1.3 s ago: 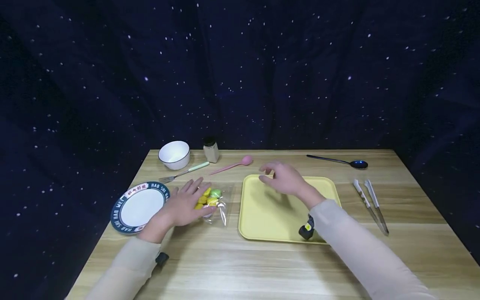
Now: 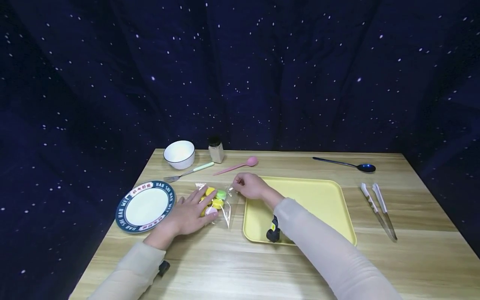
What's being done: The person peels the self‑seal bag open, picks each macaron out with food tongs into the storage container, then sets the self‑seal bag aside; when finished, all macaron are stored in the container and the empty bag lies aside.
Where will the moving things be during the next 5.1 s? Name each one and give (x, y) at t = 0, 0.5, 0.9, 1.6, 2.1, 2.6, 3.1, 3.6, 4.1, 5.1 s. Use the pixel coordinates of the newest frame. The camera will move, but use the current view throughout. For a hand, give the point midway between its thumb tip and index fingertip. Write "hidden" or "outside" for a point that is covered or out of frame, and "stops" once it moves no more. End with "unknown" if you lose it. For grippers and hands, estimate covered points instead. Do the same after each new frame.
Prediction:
right hand: (230, 184) (230, 184) (228, 183) (229, 182) (232, 183) (232, 184) (227, 195) (232, 195) (225, 200) (234, 206)

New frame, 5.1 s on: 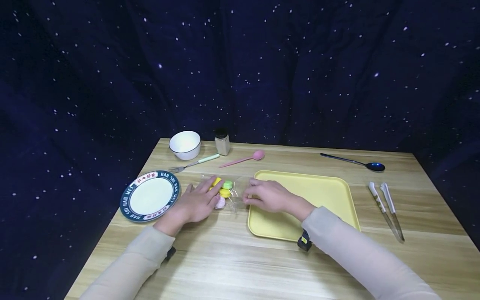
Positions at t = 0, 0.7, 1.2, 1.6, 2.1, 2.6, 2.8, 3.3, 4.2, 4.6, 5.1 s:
right hand: (240, 201) (230, 204) (229, 204) (238, 203) (247, 197) (239, 199) (238, 197) stops

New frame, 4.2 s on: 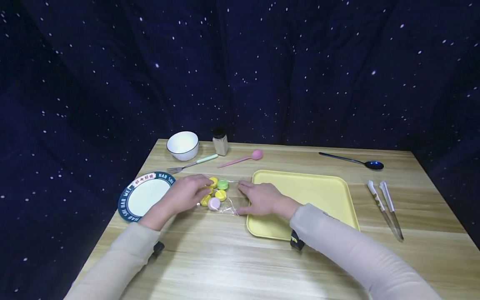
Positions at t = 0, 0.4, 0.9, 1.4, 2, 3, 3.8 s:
white-tipped food tongs: (385, 208) (385, 208) (385, 208) (385, 208) (385, 208) (386, 205) (391, 197)
right hand: (233, 196) (232, 196) (233, 197) (233, 194) (237, 193) (377, 199) (380, 194)

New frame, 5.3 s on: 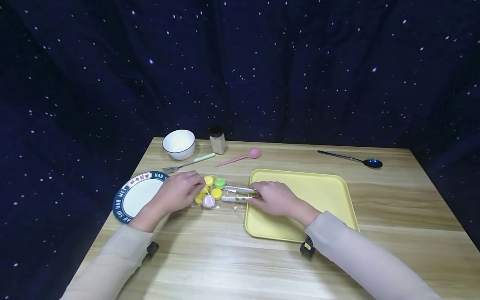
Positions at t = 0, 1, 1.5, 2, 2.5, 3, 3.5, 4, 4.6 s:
white-tipped food tongs: (250, 194) (243, 191) (242, 190) (241, 190) (253, 189) (313, 185) (350, 193) (352, 191) (325, 184)
yellow macaron: (217, 193) (217, 193) (217, 193) (216, 191) (228, 189) (285, 181) (322, 185) stops
right hand: (245, 195) (240, 192) (241, 193) (238, 192) (251, 190) (308, 186) (344, 192) (346, 193) (320, 187)

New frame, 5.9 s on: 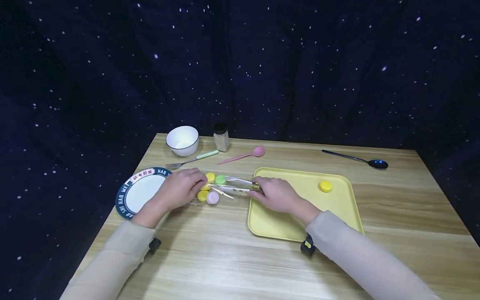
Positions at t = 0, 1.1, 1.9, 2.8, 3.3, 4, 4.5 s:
white-tipped food tongs: (247, 187) (254, 185) (281, 187) (260, 192) (279, 187) (334, 191) (334, 191)
green macaron: (221, 180) (230, 182) (236, 192) (236, 192) (255, 183) (309, 181) (309, 185)
right hand: (246, 188) (255, 190) (280, 188) (258, 193) (278, 188) (330, 192) (330, 191)

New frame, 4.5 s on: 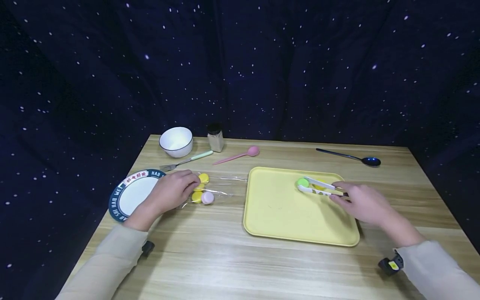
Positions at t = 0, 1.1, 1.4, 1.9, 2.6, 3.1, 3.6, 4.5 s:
white-tipped food tongs: (328, 189) (277, 187) (261, 186) (233, 188) (231, 191) (230, 191) (231, 191) (227, 193)
right hand: (324, 190) (274, 190) (259, 187) (236, 187) (232, 190) stops

